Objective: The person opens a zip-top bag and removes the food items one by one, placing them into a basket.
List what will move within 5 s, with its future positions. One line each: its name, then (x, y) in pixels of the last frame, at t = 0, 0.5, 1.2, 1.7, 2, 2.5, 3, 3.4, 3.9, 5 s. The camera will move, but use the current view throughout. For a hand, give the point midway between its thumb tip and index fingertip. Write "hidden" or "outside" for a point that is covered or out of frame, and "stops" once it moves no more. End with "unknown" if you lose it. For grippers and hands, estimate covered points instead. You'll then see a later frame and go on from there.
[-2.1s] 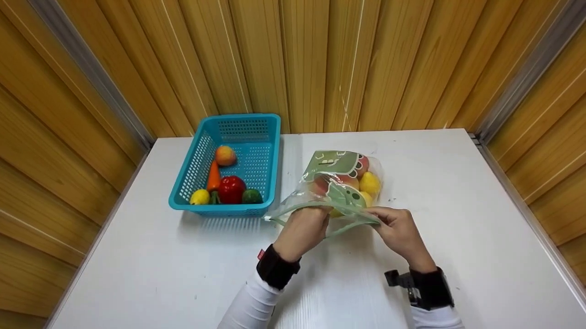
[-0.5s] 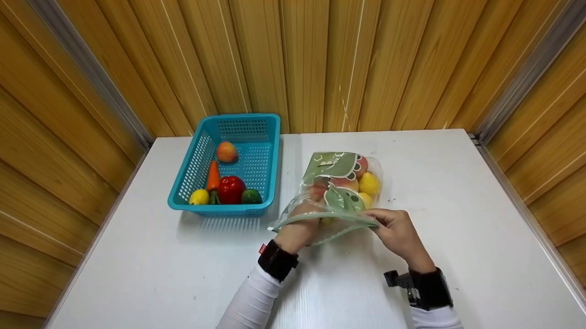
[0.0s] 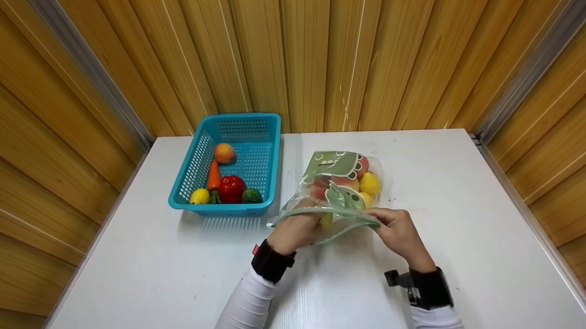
pale green cabbage: (326, 220) (328, 225) (333, 230) (338, 219) (324, 197) (284, 169) (258, 171) (260, 176) (258, 177) (255, 179)
left hand: (333, 215) (331, 227) (339, 232) (336, 221) (322, 200) (284, 172) (261, 174) (263, 179) (266, 182) (338, 227)

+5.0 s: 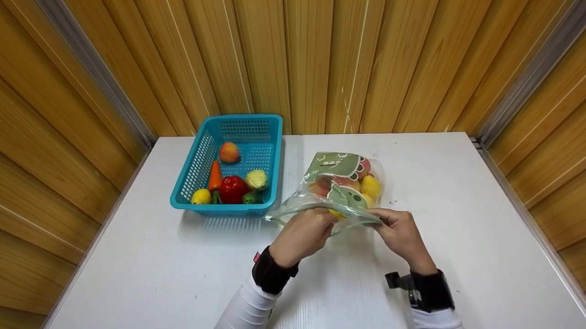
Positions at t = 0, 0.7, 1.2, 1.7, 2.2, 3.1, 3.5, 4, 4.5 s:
yellow lemon: (338, 214) hidden hidden hidden (331, 223) (335, 227) (333, 231) (330, 226) (281, 185)
left hand: (339, 228) (345, 208) (341, 203) unknown

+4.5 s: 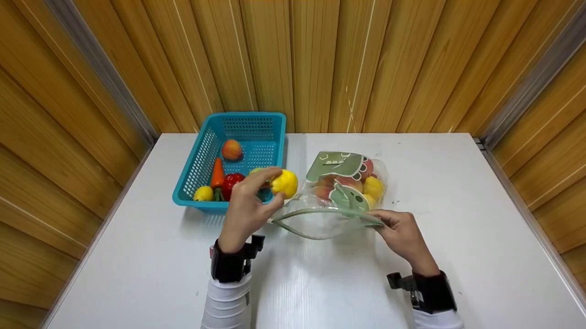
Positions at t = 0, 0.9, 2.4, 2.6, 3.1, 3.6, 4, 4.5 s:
yellow lemon: (284, 184) (265, 187) (270, 187) (267, 188) (262, 190) stops
left hand: (289, 185) (270, 187) (272, 178) (290, 183) (340, 224) (345, 229) (338, 219) (345, 197)

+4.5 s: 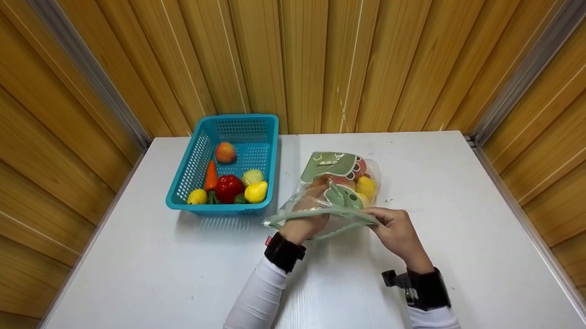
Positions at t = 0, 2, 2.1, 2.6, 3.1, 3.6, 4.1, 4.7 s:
red and yellow mango: (318, 185) (314, 196) (314, 198) (316, 212) (318, 220) (321, 226) (321, 228) (327, 226)
left hand: (338, 196) (331, 197) (330, 201) (330, 217) (332, 221) (330, 235) (331, 237) (338, 233)

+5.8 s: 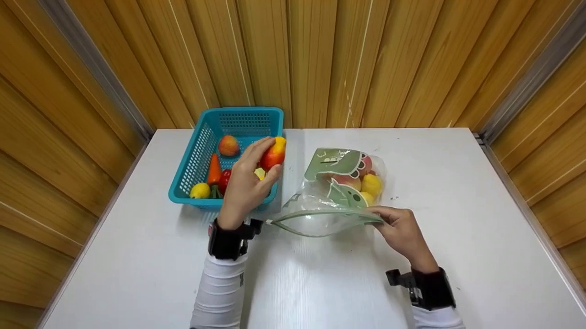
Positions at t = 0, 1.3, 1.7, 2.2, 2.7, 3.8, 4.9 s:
red and yellow mango: (273, 154) (254, 159) (250, 159) (246, 160) stops
left hand: (282, 155) (261, 165) (258, 165) (265, 161) (317, 222) (351, 197) unknown

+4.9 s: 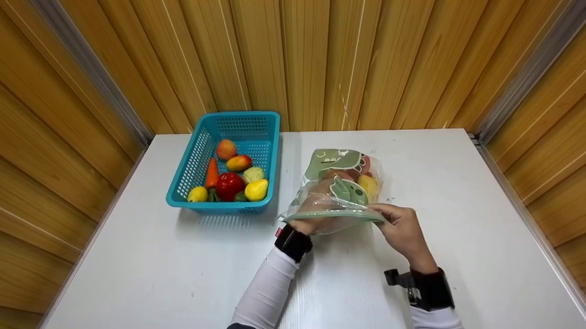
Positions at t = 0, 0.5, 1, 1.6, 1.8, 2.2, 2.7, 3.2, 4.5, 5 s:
round pale yellow pear: hidden hidden hidden hidden hidden hidden (332, 214) (332, 219) (332, 229) (337, 234)

